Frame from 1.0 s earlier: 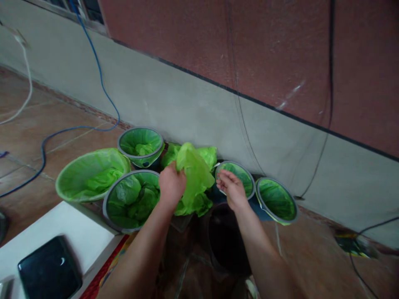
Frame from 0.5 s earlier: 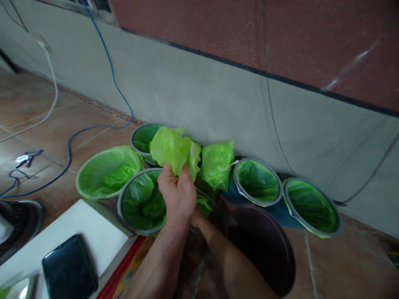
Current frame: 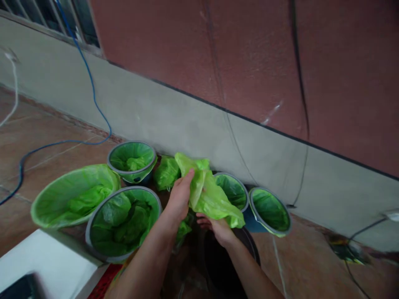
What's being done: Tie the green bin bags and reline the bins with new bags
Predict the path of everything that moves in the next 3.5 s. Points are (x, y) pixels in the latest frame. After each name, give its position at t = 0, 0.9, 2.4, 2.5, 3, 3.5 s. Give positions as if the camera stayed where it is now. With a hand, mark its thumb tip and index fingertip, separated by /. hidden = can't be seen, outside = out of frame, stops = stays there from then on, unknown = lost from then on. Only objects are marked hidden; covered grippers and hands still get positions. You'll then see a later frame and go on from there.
green plastic bin bag: (208, 192) (262, 273) (255, 277) (256, 275) (252, 267) (250, 248)
left hand: (195, 171)/(200, 175) (281, 276)/(273, 252) (250, 236)/(257, 232) (250, 236)/(255, 233) (235, 224)/(240, 214) (223, 214)/(222, 203)

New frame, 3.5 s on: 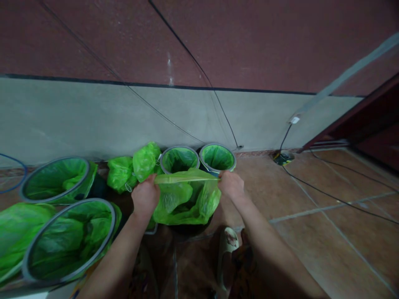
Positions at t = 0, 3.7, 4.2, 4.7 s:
green plastic bin bag: (186, 197) (177, 225) (175, 226) (176, 219)
left hand: (153, 185)/(155, 176) (152, 240)/(157, 233) unknown
right hand: (221, 182)/(219, 179) (203, 286)/(199, 282) (189, 182)/(193, 176) (198, 174)/(197, 177)

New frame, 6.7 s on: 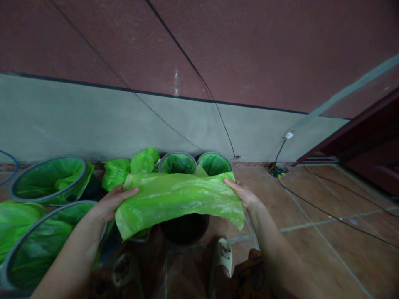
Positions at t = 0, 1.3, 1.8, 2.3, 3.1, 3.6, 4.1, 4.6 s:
green plastic bin bag: (180, 199) (180, 184) (177, 184) (180, 187) (172, 195) (175, 215) (158, 208) (183, 220)
right hand: (224, 185)/(220, 185) (232, 174)/(232, 164) (231, 176)/(228, 175) (228, 182)/(225, 179) (217, 190)/(216, 194) (202, 204)/(198, 203) (179, 237)/(179, 217) (194, 224)/(192, 225)

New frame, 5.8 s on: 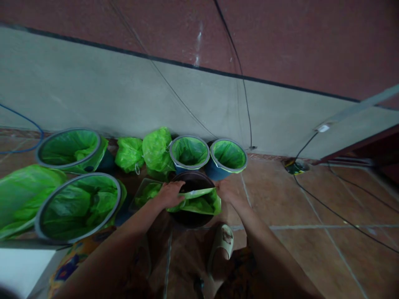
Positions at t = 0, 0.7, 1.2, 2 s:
green plastic bin bag: (196, 202) (193, 192) (193, 195) (190, 193)
left hand: (182, 197)/(185, 185) (176, 188)/(176, 193) (181, 192)/(181, 198) (172, 189)/(172, 193)
right hand: (215, 190)/(216, 191) (197, 208)/(193, 205) (194, 201)/(195, 183) (195, 199)/(187, 201)

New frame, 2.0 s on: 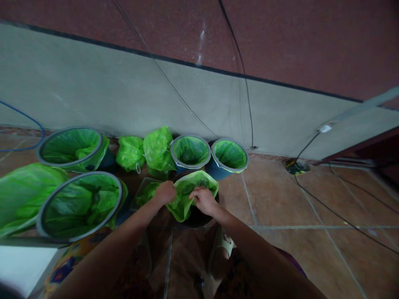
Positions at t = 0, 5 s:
left hand: (173, 188)/(173, 193) (178, 221)/(187, 214)
right hand: (196, 199)/(188, 200) (217, 196)/(215, 193)

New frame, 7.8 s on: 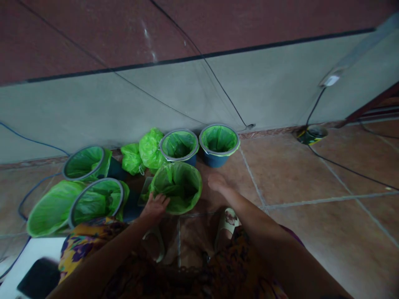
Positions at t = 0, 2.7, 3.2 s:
green plastic bin bag: (176, 188) (186, 185) (185, 185)
left hand: (164, 210)/(170, 203) (193, 214)/(196, 214) (171, 208)/(174, 210)
right hand: (210, 183)/(208, 185) (205, 206)/(202, 205) (206, 201)/(197, 198)

